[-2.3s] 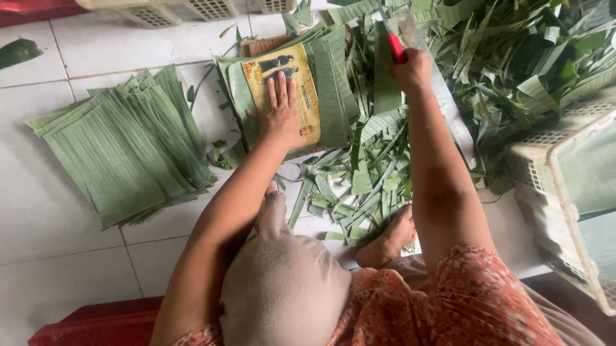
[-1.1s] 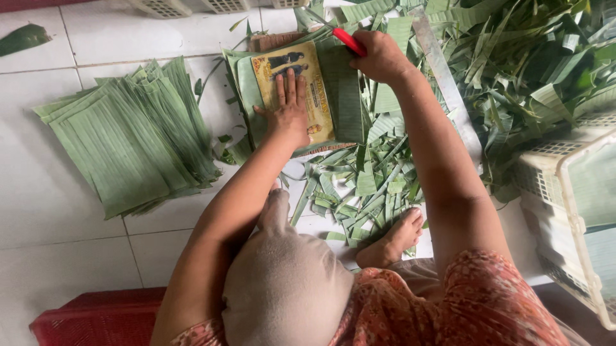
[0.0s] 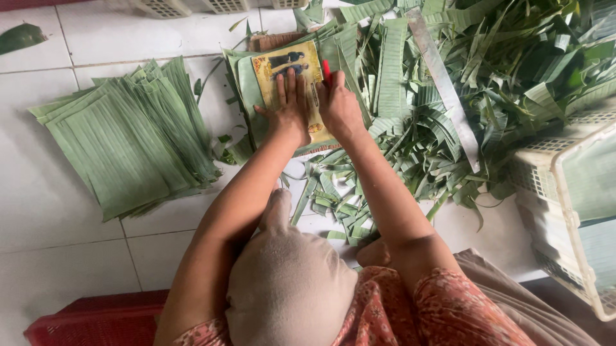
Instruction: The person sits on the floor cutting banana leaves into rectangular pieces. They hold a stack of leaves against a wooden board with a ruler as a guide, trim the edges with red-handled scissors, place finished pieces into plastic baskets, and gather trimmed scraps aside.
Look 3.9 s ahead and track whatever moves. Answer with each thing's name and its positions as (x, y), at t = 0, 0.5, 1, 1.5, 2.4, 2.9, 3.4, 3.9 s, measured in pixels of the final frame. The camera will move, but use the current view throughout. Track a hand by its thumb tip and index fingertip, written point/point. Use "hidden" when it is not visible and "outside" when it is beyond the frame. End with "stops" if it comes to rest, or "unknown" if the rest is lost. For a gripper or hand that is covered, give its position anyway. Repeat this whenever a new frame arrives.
red-handled knife: (325, 65) (325, 62) (321, 67) (332, 114) (346, 120) (322, 60) (324, 84) (340, 158)
right hand: (320, 83)/(333, 81) (324, 81)/(335, 78) (319, 85)/(329, 81) (329, 131)/(341, 127) (350, 143)/(362, 141) (320, 79)/(332, 77) (322, 100)/(332, 97) (337, 175)/(348, 170)

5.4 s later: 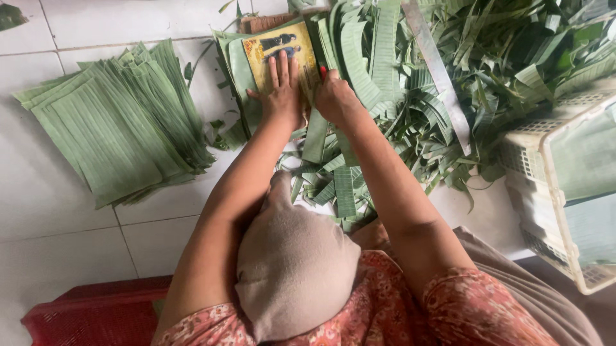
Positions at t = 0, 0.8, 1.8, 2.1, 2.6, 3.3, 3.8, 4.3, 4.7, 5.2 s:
red-handled knife: (322, 68) (345, 129) (319, 34) (331, 97) (401, 139) (420, 164) stops
narrow ribbed leaf strip: (314, 156) (314, 156) (314, 156) (314, 156) (314, 156) (309, 166) (359, 153) (358, 147) (357, 142) (357, 142)
wide banana leaf strips: hidden hidden (364, 172) (364, 172) (364, 172) (364, 172) (364, 172) (368, 173) (376, 166) (388, 172)
left hand: (297, 108)/(292, 54) (310, 118)/(295, 55) (304, 112)/(295, 58) (303, 118)/(293, 56) (303, 119)/(288, 55) (303, 122)/(290, 62) (305, 126)/(288, 64) (302, 123)/(286, 60) (302, 124)/(286, 59) (306, 122)/(292, 59)
right hand: (321, 84)/(330, 82) (349, 135)/(361, 134) (321, 58)/(328, 60) (331, 111)/(341, 111) (392, 145)/(403, 141) (320, 158)/(316, 154) (383, 138)/(375, 134) (375, 142)/(375, 139) (382, 154)/(379, 140) (392, 168)/(390, 157)

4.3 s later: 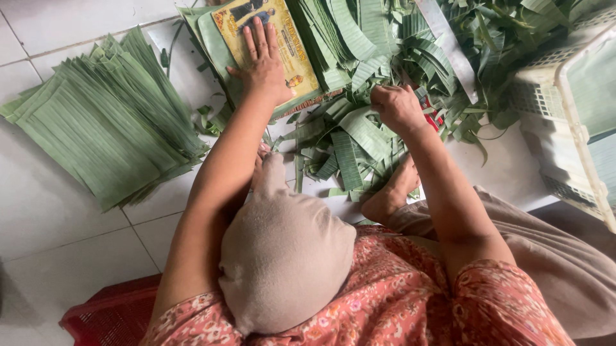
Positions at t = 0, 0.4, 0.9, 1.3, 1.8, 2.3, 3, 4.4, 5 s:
bundle of wide leaf offcuts: (334, 29) (334, 29) (334, 29) (334, 29) (334, 29) (325, 11) (325, 14) (326, 10) (318, 18)
wide banana leaf strips: (367, 132) (375, 122) (391, 131) (416, 26) (367, 8) hidden hidden hidden hidden
left hand: (293, 92)/(266, 21) (293, 93)/(266, 20) (298, 90)/(273, 19) (296, 95)/(270, 28) (298, 98)/(272, 29) (291, 98)/(307, 35) (295, 100)/(308, 42) (296, 96)/(311, 34) (295, 89)/(307, 40)
right hand: (375, 105)/(374, 100) (383, 116)/(379, 102) (396, 131)/(393, 120) (430, 47)/(423, 28) (379, 25)/(375, 25) (337, 29)/(350, 7) (327, 24)/(343, 0) (324, 19)/(331, 14) (316, 27)/(345, 6)

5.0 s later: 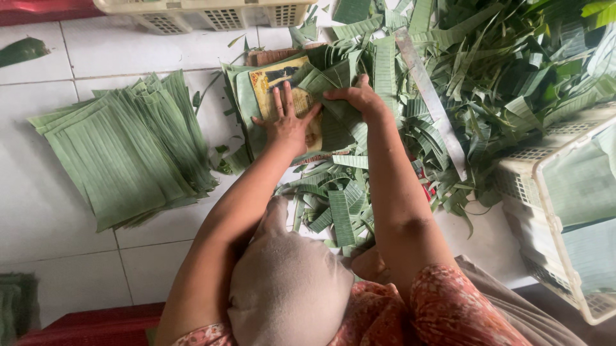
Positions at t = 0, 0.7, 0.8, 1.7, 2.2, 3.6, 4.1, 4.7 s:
yellow printed card: (288, 108) (288, 108) (288, 108) (288, 108) (288, 108) (297, 111) (273, 101) (296, 114)
stack of banana leaf sheets: (279, 110) (279, 110) (279, 110) (279, 110) (279, 110) (289, 115) (279, 64) (304, 106)
bundle of wide leaf offcuts: (335, 91) (323, 98) (324, 98) (391, 81) hidden (403, 83) stops
left hand: (302, 140)/(319, 103) (298, 147)/(303, 101) (298, 147)/(302, 98) (298, 151)/(298, 94) (318, 140)/(311, 92) (331, 130)/(330, 104) (338, 172)/(338, 157) (286, 128)/(282, 123)
right hand: (329, 93)/(354, 80) (320, 102)/(319, 85) (322, 101)/(320, 87) (392, 75)/(428, 50) (373, 29)/(380, 17) (297, 106)/(286, 87) (345, 76)/(360, 51) (323, 134)/(323, 131)

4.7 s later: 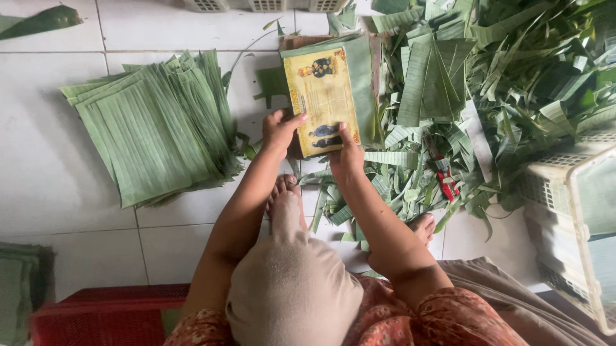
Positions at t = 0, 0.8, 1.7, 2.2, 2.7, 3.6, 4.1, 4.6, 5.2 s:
red-handled knife: (440, 175) (440, 175) (440, 175) (440, 175) (440, 175) (444, 154) (351, 72) (345, 70) (357, 145)
yellow printed card: (322, 102) (311, 109) (327, 104) (325, 102) (321, 98) (315, 96) stops
stack of banana leaf sheets: (330, 95) (318, 103) (318, 103) (317, 102) (314, 96) stops
left hand: (305, 117)/(300, 112) (289, 125)/(286, 117) (290, 124)/(284, 119) (294, 121)/(259, 93) (309, 123)/(319, 79) (310, 130)/(315, 76) (312, 136)/(312, 81) stops
right hand: (341, 125)/(340, 122) (316, 109)/(344, 97) (335, 99)/(356, 90) (333, 98)/(354, 91) (348, 107)/(361, 105) (424, 162)/(438, 155) (338, 89)/(349, 88) (333, 87)/(342, 85) (344, 162)/(353, 159)

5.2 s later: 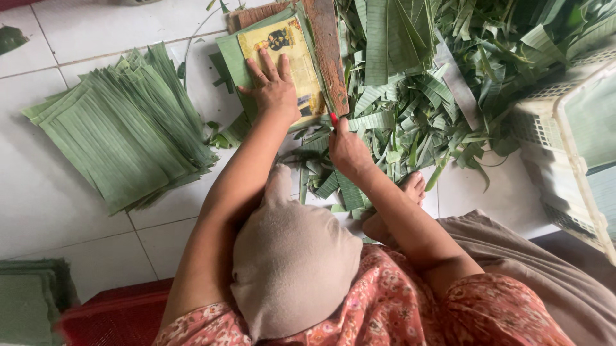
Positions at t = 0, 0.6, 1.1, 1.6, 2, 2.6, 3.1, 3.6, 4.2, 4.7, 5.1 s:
red-handled knife: (332, 114) (344, 105) (308, 34) (324, 85) (346, 150) (307, 28) (328, 100) (345, 114) (311, 50) (340, 111) (333, 72)
right hand: (333, 133)/(341, 129) (343, 127)/(352, 125) (308, 54)/(318, 49) (323, 104)/(334, 96) (345, 165)/(355, 162) (305, 48)/(317, 43) (328, 116)/(338, 112) (343, 131)/(351, 128) (309, 71)/(319, 62) (339, 129)/(348, 128) (326, 90)/(336, 88)

